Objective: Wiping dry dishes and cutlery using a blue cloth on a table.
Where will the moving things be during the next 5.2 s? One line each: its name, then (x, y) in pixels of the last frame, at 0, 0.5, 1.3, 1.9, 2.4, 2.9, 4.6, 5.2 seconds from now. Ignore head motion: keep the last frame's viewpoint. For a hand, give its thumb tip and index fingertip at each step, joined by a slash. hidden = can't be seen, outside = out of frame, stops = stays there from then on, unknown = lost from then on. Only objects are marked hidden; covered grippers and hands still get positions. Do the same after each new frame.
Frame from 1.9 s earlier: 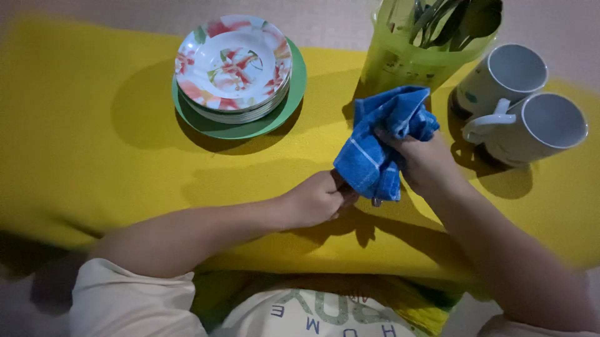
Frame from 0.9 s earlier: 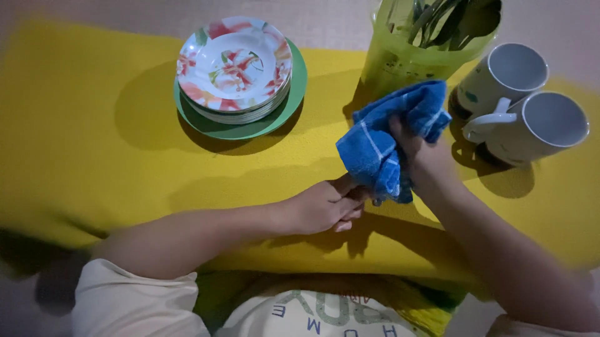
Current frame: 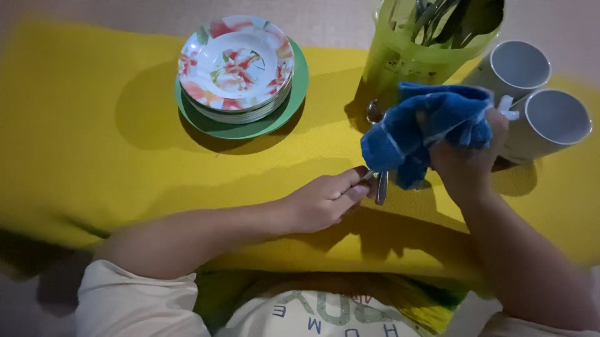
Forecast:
blue checked cloth: (424, 127) (392, 132) (399, 126) (431, 118) (395, 127) (381, 141) (441, 109) (470, 80)
metal spoon: (370, 174) hidden hidden (366, 161) (372, 122) (378, 81) hidden hidden
metal spoon: (378, 161) (378, 161) (378, 161) (378, 161) (378, 161) (378, 161) (378, 161) (356, 152)
left hand: (367, 190)/(377, 189) (355, 189)/(365, 189) (359, 187)/(366, 189) (360, 171)/(356, 190) (352, 182)/(352, 186) (317, 104)/(323, 100) unknown
right hand: (431, 125)/(449, 117) (397, 118)/(395, 110) (400, 115)/(406, 104) (432, 116)/(443, 114) (399, 118)/(401, 107) (373, 132)/(374, 118) (426, 124)/(441, 100) (495, 68)/(502, 48)

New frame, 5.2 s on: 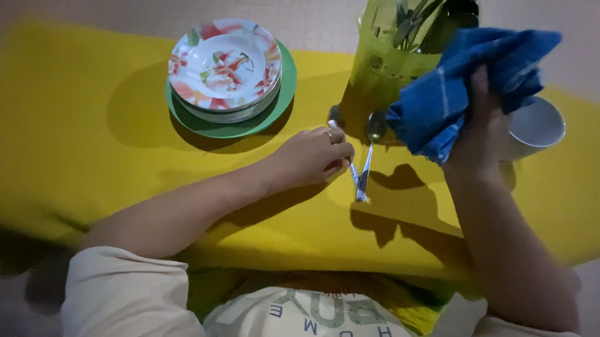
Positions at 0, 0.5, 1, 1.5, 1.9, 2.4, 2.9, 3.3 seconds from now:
blue checked cloth: (459, 86) (419, 107) (387, 126) (410, 120) (381, 131) (397, 126) (362, 147) (347, 170)
metal spoon: (348, 154) (327, 128) (349, 116) (356, 169) (359, 145) (363, 116) (367, 88) (326, 121)
left hand: (346, 166)/(350, 158) (312, 148)/(324, 120) (336, 157)/(344, 138) (352, 182)/(364, 190) (348, 179)/(355, 187) (349, 176)/(358, 188) (338, 176)/(346, 177) (322, 127)/(318, 116)
right hand: (483, 75)/(490, 56) (417, 125)/(426, 95) (397, 134)/(395, 111) (405, 124)/(413, 109) (379, 122)/(385, 109) (400, 113)/(410, 99) (357, 140)/(358, 127) (345, 168)/(345, 153)

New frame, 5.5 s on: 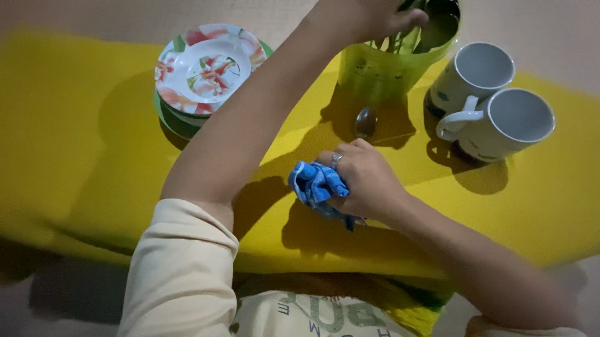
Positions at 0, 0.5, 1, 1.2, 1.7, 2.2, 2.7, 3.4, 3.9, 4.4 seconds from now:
blue checked cloth: (320, 187) (321, 184) (469, 97) (496, 84) (480, 74) (353, 140) (391, 116) (383, 115) (365, 121) (353, 138)
metal spoon: (365, 129) (365, 129) (365, 129) (357, 154) (324, 125) hidden hidden hidden hidden (362, 77)
right hand: (327, 198)/(317, 171) (330, 196)/(321, 168) (409, 113)/(431, 87) (451, 97)/(465, 76) (508, 75)/(492, 55) (352, 127)/(353, 113) (389, 120)/(394, 101) (382, 115)/(386, 102) (374, 102)/(373, 94) (349, 121)/(349, 111)

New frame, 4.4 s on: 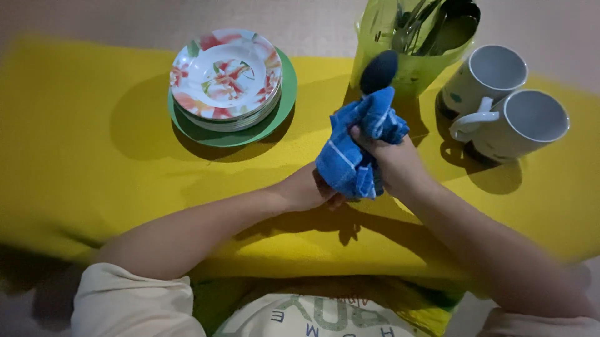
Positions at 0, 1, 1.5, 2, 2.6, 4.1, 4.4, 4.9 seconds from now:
blue checked cloth: (361, 143) (344, 175) (336, 184) (329, 182) (336, 183) (399, 142) (428, 136) (416, 137)
metal spoon: (373, 84) (287, 67) hidden hidden hidden hidden hidden hidden
white floral dish: (226, 74) (226, 74) (226, 74) (226, 74) (226, 74) (312, 133) (344, 159) (347, 166)
stack of floral dishes with green plate: (232, 102) (232, 102) (232, 102) (232, 102) (232, 102) (310, 155) (337, 177) (338, 185)
left hand: (346, 183)/(347, 192) (223, 16)/(224, 12) unknown
right hand: (358, 127)/(357, 116) (348, 173)/(341, 155) (337, 184)/(336, 171) (335, 180)/(335, 168) (339, 186)/(330, 167) (400, 146)/(403, 109) (432, 143)/(436, 102) (416, 150)/(423, 105)

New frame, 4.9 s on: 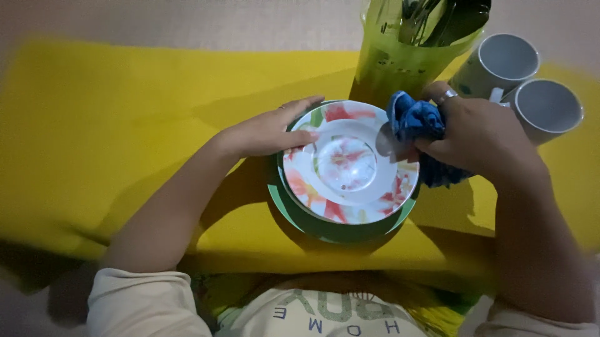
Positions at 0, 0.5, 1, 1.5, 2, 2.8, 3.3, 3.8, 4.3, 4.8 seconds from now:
blue checked cloth: (422, 131) (441, 112) (385, 77) (337, 91) (335, 99) (349, 113) (343, 96) (330, 82) (372, 93) (420, 65)
white floral dish: (351, 162) (335, 126) (342, 113) (338, 101) (337, 105) (342, 124) (347, 135) (334, 132) (340, 122) (347, 138)
left hand: (313, 132)/(316, 98) (296, 101)/(305, 73) (280, 92)/(307, 88) (263, 93)/(292, 84) (277, 86)/(303, 68) (290, 98)/(308, 78) (302, 103)/(310, 73) (299, 110)/(284, 63) (292, 116)/(292, 66) (297, 103)/(312, 77)
right hand: (422, 144)/(429, 98) (440, 130)/(460, 73) (383, 109)/(417, 73) (353, 136)/(332, 99) (361, 125)/(350, 67) (364, 129)/(373, 82) (363, 99)/(386, 49) (358, 149)/(372, 42) (435, 41)/(416, 46) (543, 42)/(525, 29)

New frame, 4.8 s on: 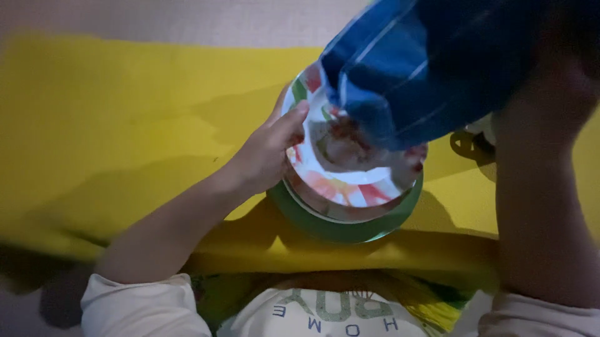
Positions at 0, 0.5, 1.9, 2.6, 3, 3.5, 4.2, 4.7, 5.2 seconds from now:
blue checked cloth: (427, 66) (398, 85) (399, 93) (395, 71) (333, 80) (332, 82) (301, 124) (311, 112) (345, 138)
white floral dish: (354, 139) (358, 150) (257, 68) (220, 86) stops
left hand: (302, 103)/(317, 77) (302, 103)/(330, 103) (222, 47)/(221, 31) (307, 124)/(300, 54) (227, 53)/(218, 21) (219, 46)/(214, 18) (249, 49)/(255, 39) (224, 62)/(257, 41) (299, 152)/(271, 59)
right hand: (551, 44)/(533, 31) (450, 69)/(462, 42) (466, 44)/(460, 24) (478, 33)/(482, 13) (446, 61)/(397, 73) (404, 98)/(392, 79) (339, 208)/(306, 177) (341, 205)/(309, 174) (354, 166)/(342, 147)

